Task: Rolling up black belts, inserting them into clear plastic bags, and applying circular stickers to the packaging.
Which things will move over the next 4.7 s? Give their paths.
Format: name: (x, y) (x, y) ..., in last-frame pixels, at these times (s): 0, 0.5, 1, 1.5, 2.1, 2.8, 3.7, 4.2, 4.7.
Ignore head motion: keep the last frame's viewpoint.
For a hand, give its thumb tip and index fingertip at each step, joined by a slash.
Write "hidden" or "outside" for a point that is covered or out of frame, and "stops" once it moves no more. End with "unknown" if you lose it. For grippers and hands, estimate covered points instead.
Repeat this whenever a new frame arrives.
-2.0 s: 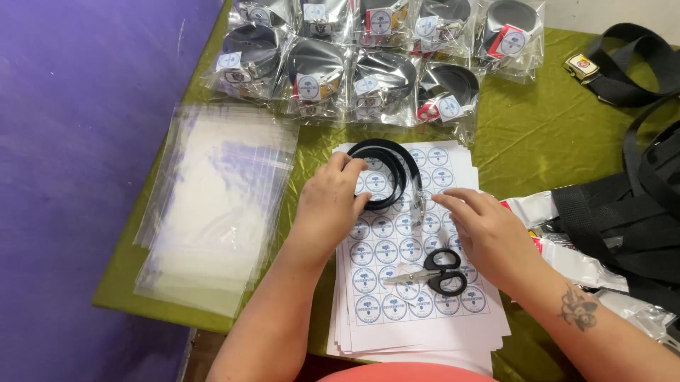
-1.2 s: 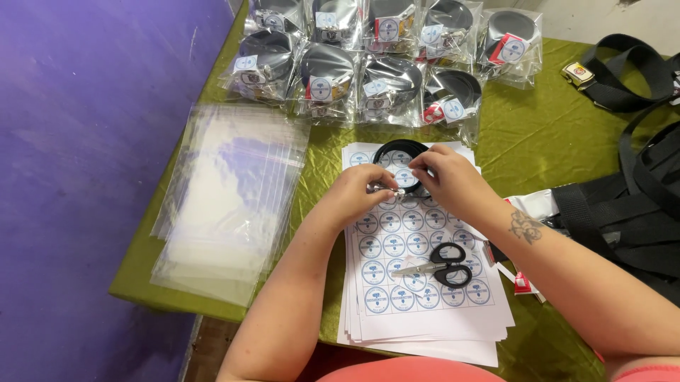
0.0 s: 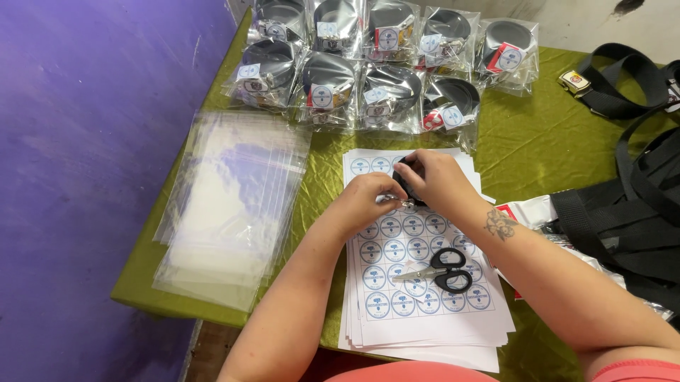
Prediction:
black belt with silver buckle: (408, 180) (411, 173) (412, 184) (434, 203) (434, 196) (461, 182) (456, 180) (456, 179) (446, 184)
clear plastic bag: hidden hidden hidden hidden (249, 184) (345, 181) (343, 177) (339, 179) (336, 168)
left hand: (399, 204)/(402, 198) (391, 204)/(396, 196) (379, 185)/(395, 173) (328, 146)/(330, 147) (263, 153)/(252, 141) (423, 213)/(401, 190) (383, 199)/(376, 180) (384, 208)/(391, 207) (373, 207)/(391, 189)
right hand: (402, 168)/(407, 161) (408, 193)/(403, 175) (429, 196)/(423, 200) (430, 227)/(449, 224) (435, 220)/(438, 214) (458, 201)/(466, 198) (455, 203)/(462, 198) (456, 201)/(462, 197) (451, 211)/(453, 204)

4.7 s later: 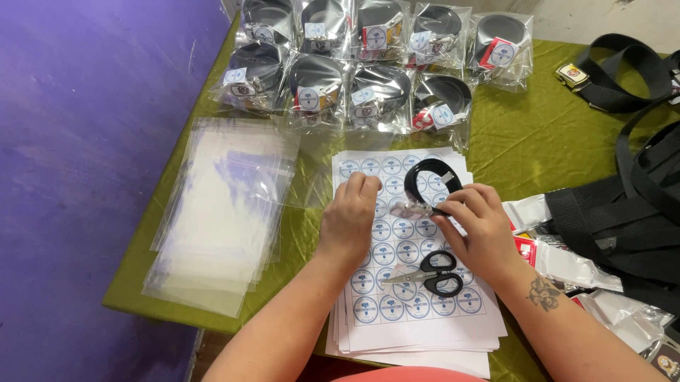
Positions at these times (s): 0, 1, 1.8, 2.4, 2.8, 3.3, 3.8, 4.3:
black belt with silver buckle: (430, 187) (423, 196) (425, 196) (419, 201) (426, 198) (413, 225) (422, 201) (445, 185)
clear plastic bag: (319, 173) (320, 150) (315, 153) (301, 158) (366, 143) (383, 148) (382, 143) (365, 142)
left hand: (358, 211)/(374, 193) (343, 177)/(353, 171) (371, 186)/(383, 188) (325, 187)/(335, 169) (368, 190)/(394, 167) (382, 192)/(403, 175) (386, 192)/(414, 168) (382, 197)/(406, 165)
right hand: (435, 214)/(438, 207) (430, 225)/(430, 215) (432, 223)/(432, 213) (428, 225)/(427, 217) (433, 231)/(434, 220) (423, 250)/(423, 242) (426, 230)/(429, 219) (440, 210)/(452, 205)

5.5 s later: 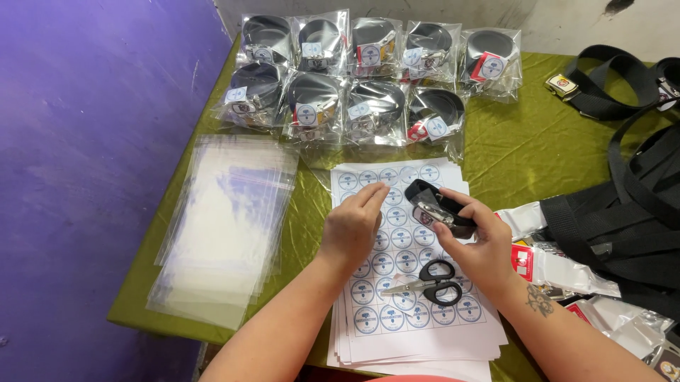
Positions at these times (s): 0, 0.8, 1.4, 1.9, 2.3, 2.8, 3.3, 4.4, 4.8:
black belt with silver buckle: (437, 209) (426, 219) (418, 205) (426, 199) (422, 202) (428, 204) (424, 202) (422, 201) (416, 204)
clear plastic bag: (356, 164) (368, 165) (389, 177) (397, 178) (400, 181) (405, 180) (397, 180) (387, 181) (373, 185)
left hand: (373, 205)/(386, 188) (386, 213)/(400, 190) (403, 227)/(427, 198) (402, 227)/(425, 193) (415, 229)/(430, 200) (358, 187)/(351, 164) (417, 222)/(410, 196) (373, 221)/(360, 218) (301, 172)/(301, 172)
right hand: (434, 224)/(458, 227) (420, 238)/(447, 238) (416, 235)/(432, 229) (419, 231)/(437, 220) (419, 233)/(435, 225) (423, 234)/(445, 230) (413, 232)/(429, 221) (421, 231)/(432, 214) (417, 234)/(432, 228)

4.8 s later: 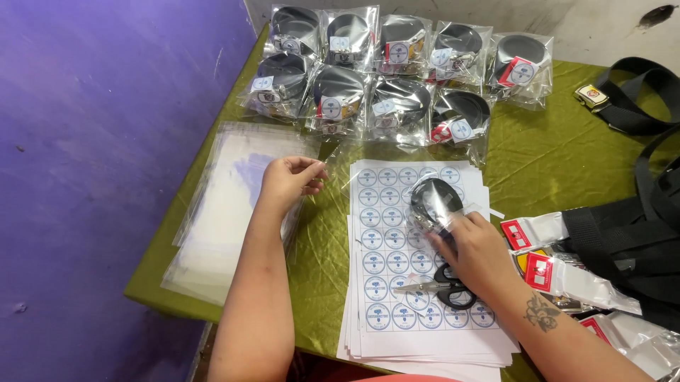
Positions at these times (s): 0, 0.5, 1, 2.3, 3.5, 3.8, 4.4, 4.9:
clear plastic bag: (393, 183) (392, 183) (392, 182) (413, 176) (413, 181) (413, 185) (428, 189) (438, 206)
left hand: (323, 165)/(322, 165) (316, 160)/(317, 154) (309, 155)/(310, 159) (437, 208)/(429, 182) (451, 236)/(436, 197) (448, 225)/(444, 212) (456, 238)/(456, 227) (403, 189)/(420, 171)
right hand: (434, 235)/(449, 230) (430, 235)/(437, 216) (432, 235)/(448, 231) (430, 236)/(432, 219) (440, 236)/(437, 215) (436, 240)/(431, 220) (442, 236)/(442, 216) (431, 236)/(433, 215)

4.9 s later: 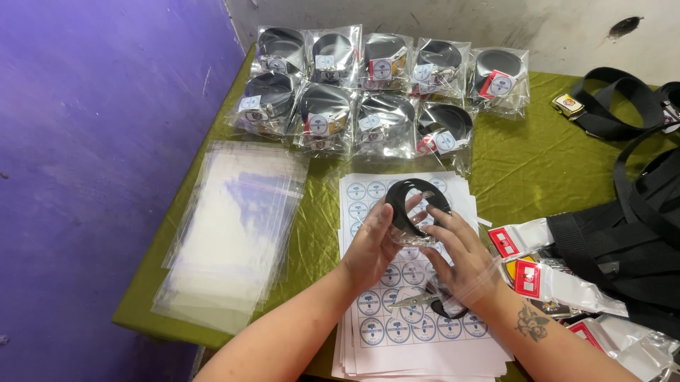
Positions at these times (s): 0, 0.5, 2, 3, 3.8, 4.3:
black belt with silver buckle: (415, 210) (420, 198) (427, 208) (431, 209) (421, 195) (377, 184)
clear plastic bag: (425, 218) (430, 217) (440, 229) (457, 240) (448, 235) (420, 199)
left hand: (389, 203)/(406, 184) (423, 231)/(413, 207) (408, 223)/(396, 195) (419, 227)/(420, 207) (410, 219)/(412, 201) (367, 196)/(376, 190)
right hand: (421, 248)/(421, 227) (423, 244)/(425, 215) (424, 249)/(426, 228) (426, 248)/(429, 221) (440, 235)/(445, 208) (530, 233)/(473, 200)

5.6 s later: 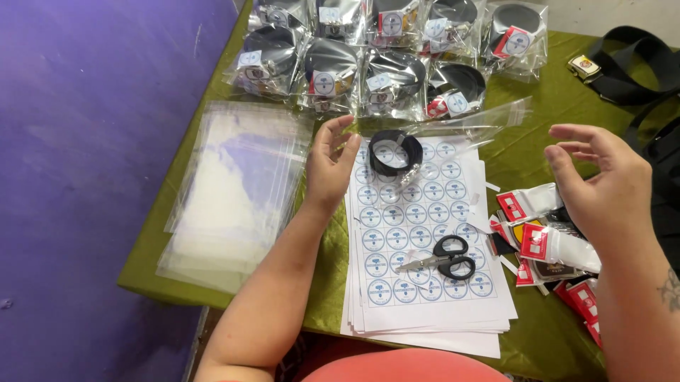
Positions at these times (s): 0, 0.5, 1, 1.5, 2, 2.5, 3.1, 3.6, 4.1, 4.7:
black-handled scissors: (438, 260) (438, 260) (438, 260) (438, 260) (455, 249) (492, 208) (462, 232) (446, 243) stops
small paper label with round blue logo: (419, 275) (419, 275) (419, 275) (419, 275) (421, 203) (430, 211) (416, 186) (417, 192) (411, 191) (420, 200)
left hand: (356, 138)/(353, 122) (371, 149)/(375, 136) (374, 151)/(377, 142) (416, 232)/(405, 230) (413, 200)/(408, 199) (431, 207)/(434, 196) (422, 192)/(416, 187) (417, 189)/(414, 196) (413, 190)/(405, 193) (421, 199)/(400, 210)

